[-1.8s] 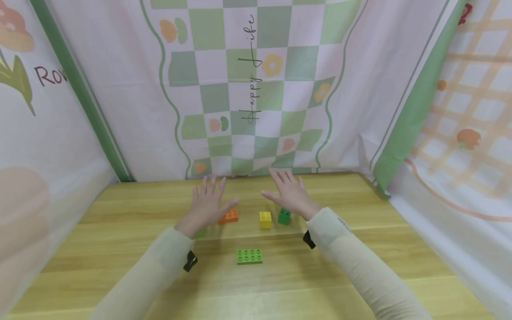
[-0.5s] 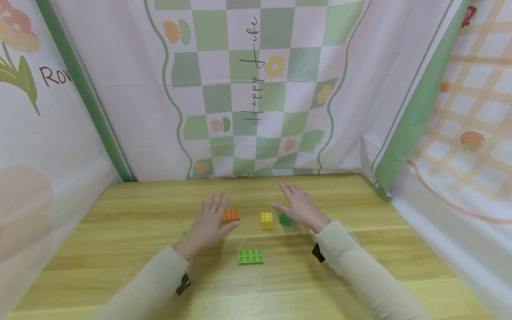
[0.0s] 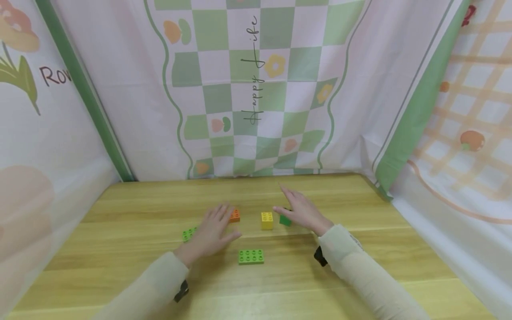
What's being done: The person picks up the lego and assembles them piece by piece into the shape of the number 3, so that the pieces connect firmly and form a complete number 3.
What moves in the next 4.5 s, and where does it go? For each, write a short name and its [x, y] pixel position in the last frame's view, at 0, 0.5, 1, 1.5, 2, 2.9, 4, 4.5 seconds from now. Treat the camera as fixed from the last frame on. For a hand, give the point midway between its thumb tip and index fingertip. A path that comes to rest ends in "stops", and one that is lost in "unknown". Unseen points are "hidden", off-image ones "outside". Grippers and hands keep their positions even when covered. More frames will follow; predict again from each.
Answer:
dark green square brick: [285, 220] [285, 220] [285, 220] [285, 220] [285, 220] [285, 216] [275, 213] [270, 219]
left hand: [248, 219] [249, 231] unknown
right hand: [289, 196] [290, 203] [292, 208] [294, 211] [295, 212] [296, 212] [285, 210] [280, 216]

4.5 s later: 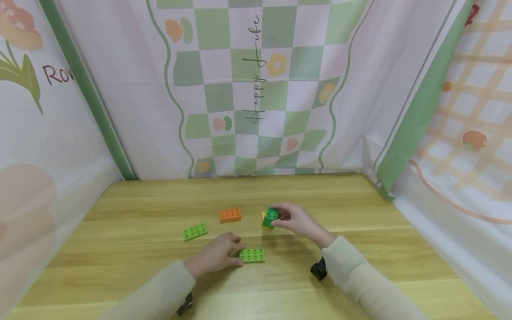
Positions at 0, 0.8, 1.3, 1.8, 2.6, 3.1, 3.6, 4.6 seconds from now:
dark green square brick: [270, 218] [263, 228] [260, 235] [259, 242] [258, 246] stops
right hand: [280, 215] [273, 226] [270, 232] [268, 239] [268, 244] [267, 247] stops

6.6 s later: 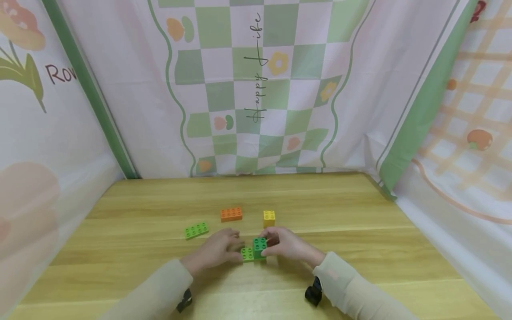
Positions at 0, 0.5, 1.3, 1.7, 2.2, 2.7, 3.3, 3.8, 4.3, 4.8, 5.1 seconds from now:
left hand: [256, 251] [252, 230] [241, 214] [241, 209] [241, 212] [241, 214] [239, 214] [238, 215] [237, 215] [239, 218] [243, 220]

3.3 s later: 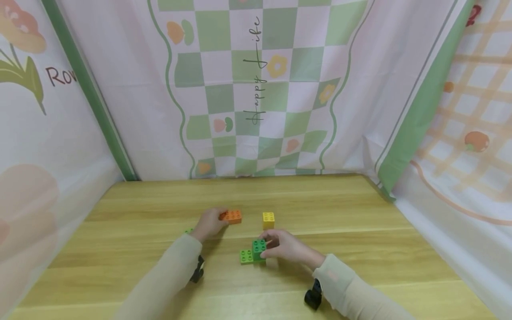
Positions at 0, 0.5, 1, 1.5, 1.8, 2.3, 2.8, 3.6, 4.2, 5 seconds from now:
orange rectangular brick: [231, 217] [229, 219] [229, 218] [231, 221] [235, 223] [242, 227] [248, 235] [253, 240] stops
left hand: [239, 216] [237, 217] [236, 217] [239, 220] [243, 222] [250, 226] [256, 233] [261, 239] [264, 242] [265, 246]

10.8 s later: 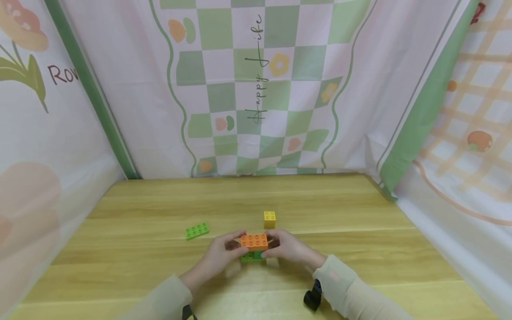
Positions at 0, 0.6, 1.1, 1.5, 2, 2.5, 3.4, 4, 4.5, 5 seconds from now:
right hand: [269, 246] [270, 246] [275, 242] [283, 222] [284, 212] [281, 213] [281, 216] [283, 214] [282, 213] [277, 217]

